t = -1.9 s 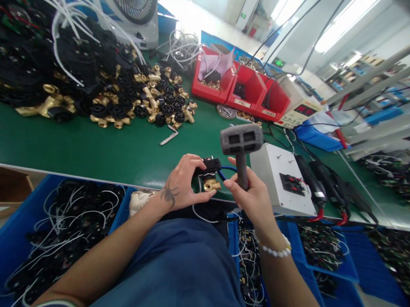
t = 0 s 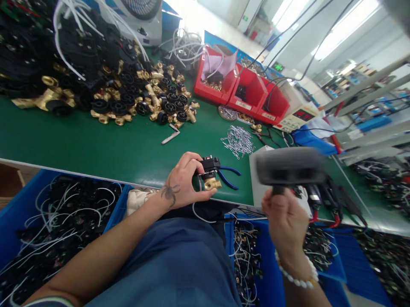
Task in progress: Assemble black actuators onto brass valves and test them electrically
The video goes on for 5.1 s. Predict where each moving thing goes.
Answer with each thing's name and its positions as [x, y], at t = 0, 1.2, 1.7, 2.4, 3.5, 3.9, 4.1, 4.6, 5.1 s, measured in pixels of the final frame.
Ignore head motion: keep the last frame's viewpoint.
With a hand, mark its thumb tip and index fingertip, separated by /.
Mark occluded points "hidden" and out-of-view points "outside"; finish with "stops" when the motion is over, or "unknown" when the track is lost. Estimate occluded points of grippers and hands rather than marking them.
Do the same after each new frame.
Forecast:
black rubber mallet: [285, 175] [234, 177] [253, 174] [233, 177] [180, 133] stops
blue-handled cutting pliers: [225, 174] [225, 174] [225, 174] hidden [222, 175] [282, 163] [262, 182] [233, 183] [282, 175]
right hand: [270, 190]/[266, 205] [246, 191]/[252, 207] [253, 187]/[255, 204] [237, 188]/[245, 203] [221, 181]/[225, 171] [262, 173]/[257, 173] [247, 182]/[245, 176] [239, 182]/[235, 179] [259, 176]/[257, 172]

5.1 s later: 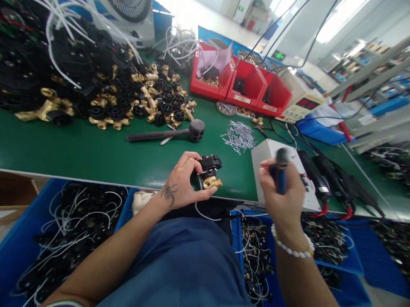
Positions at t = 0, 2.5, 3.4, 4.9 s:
black actuator with brass valve: [210, 170] hidden [219, 181] [217, 172]
blue-handled cutting pliers: [281, 170] hidden [230, 172] [234, 173]

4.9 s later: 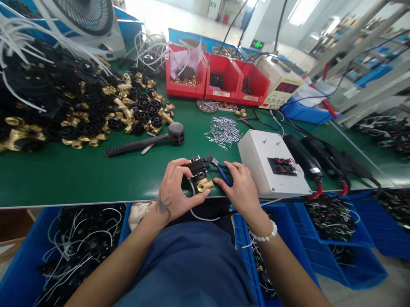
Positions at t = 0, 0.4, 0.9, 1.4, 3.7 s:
black actuator with brass valve: [200, 172] [214, 176] [216, 177] [202, 180] [208, 184]
blue-handled cutting pliers: [221, 170] [223, 171] [226, 172] [229, 174] [229, 174]
left hand: [204, 187]/[192, 179] [220, 198]/[211, 185] [210, 189]/[211, 189] [212, 188]/[199, 168] [202, 173]/[209, 174]
right hand: [216, 174]/[223, 163] [217, 177]/[215, 156] [218, 180]/[218, 157] [248, 143]/[244, 138] unknown

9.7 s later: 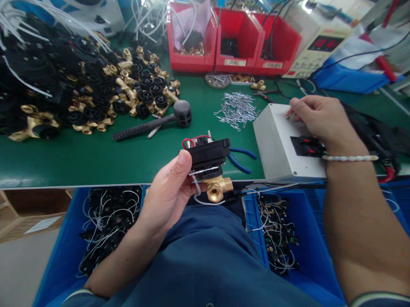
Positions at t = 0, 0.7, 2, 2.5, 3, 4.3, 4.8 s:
black actuator with brass valve: [209, 162] [209, 162] [194, 163] [195, 164] [201, 164] [200, 158] [200, 158]
left hand: [191, 145]/[211, 149] [191, 144]/[211, 148] [178, 151]/[204, 156] [176, 154]/[204, 156] [177, 151]/[207, 156] [176, 150]/[206, 150] [176, 150]/[206, 151]

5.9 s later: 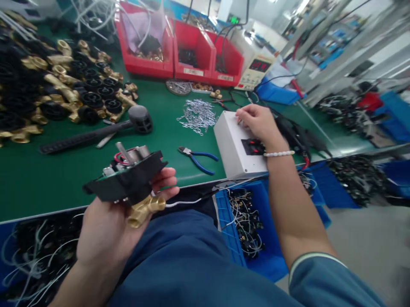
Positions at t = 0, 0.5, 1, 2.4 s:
black actuator with brass valve: [130, 185] hidden hidden [165, 174]
right hand: [237, 113]/[238, 117] [232, 111]/[239, 120] [240, 110]/[242, 112] [206, 210]/[201, 206]

